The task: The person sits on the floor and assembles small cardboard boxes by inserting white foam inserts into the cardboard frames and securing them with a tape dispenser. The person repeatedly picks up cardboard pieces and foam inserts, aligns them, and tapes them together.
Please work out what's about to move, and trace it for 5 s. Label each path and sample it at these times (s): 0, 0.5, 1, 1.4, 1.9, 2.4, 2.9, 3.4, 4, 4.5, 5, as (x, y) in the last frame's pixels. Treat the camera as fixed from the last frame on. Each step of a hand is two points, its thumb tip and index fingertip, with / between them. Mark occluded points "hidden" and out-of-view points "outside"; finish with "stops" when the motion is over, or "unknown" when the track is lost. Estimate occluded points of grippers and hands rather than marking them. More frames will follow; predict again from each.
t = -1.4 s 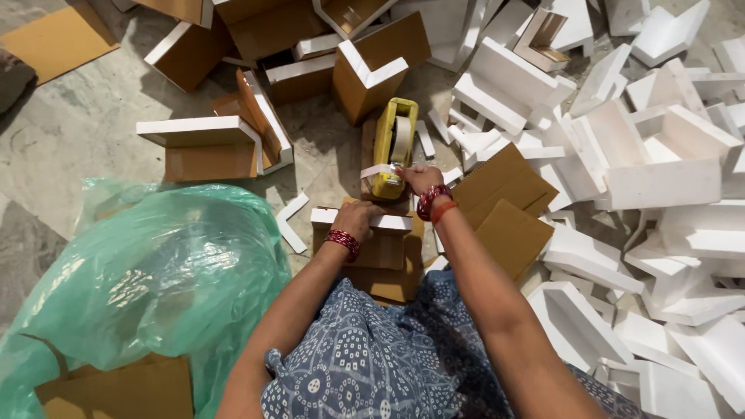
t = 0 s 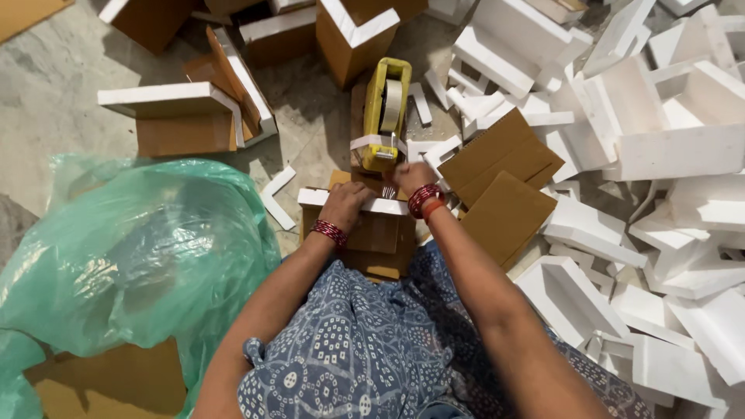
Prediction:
cardboard-covered foam corner piece: (363, 223) (363, 229) (373, 226) (392, 228) (401, 222) (400, 224) (395, 224) (396, 230) (386, 234) hidden hidden
left hand: (359, 208)/(371, 196) (364, 205)/(371, 202) (355, 205)/(360, 199) (361, 217)/(363, 199) (367, 210)/(371, 188) (372, 218)/(371, 191) (369, 217)/(367, 201) (370, 217)/(362, 195) (351, 222)/(358, 212) (342, 220)/(338, 189) (333, 212)/(343, 183)
right hand: (388, 177)/(389, 180) (397, 203)/(400, 200) (412, 219)/(405, 207) (395, 157)/(399, 156) (382, 219)/(382, 221) (379, 224)/(376, 219) (377, 174)/(379, 176) (373, 203)/(376, 196) (412, 218)/(401, 208) (577, 119)/(575, 104) (593, 321)/(604, 303)

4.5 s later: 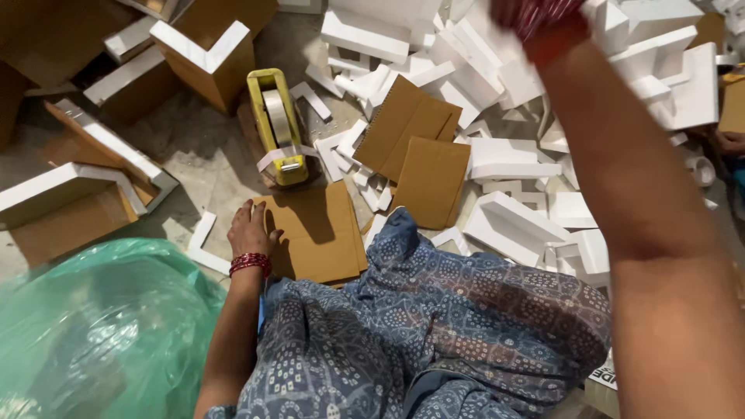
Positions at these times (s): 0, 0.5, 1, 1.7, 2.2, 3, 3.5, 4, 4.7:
white L-shaped foam insert: (513, 230) (502, 231) (332, 248) (305, 246) (305, 239) (310, 228) (306, 228) (316, 224) (314, 219)
brown cardboard sheet: (312, 230) (312, 230) (300, 213) (289, 205) (281, 200) (295, 198) hidden hidden hidden
left hand: (279, 234)/(263, 206) (268, 229)/(266, 199) (269, 230)/(258, 209) (257, 204)/(258, 195) (276, 226)/(271, 226) (280, 240)/(271, 217) (277, 249)/(275, 221) (290, 226)/(291, 201) (286, 221)/(291, 198)
right hand: (449, 64)/(443, 51) (534, 236)/(538, 217) (374, 235)/(356, 229) (348, 235)/(331, 227) (329, 206)/(309, 191) (346, 217)/(352, 182) (332, 211)/(338, 184) (346, 210)/(344, 183) (450, 181)/(452, 164)

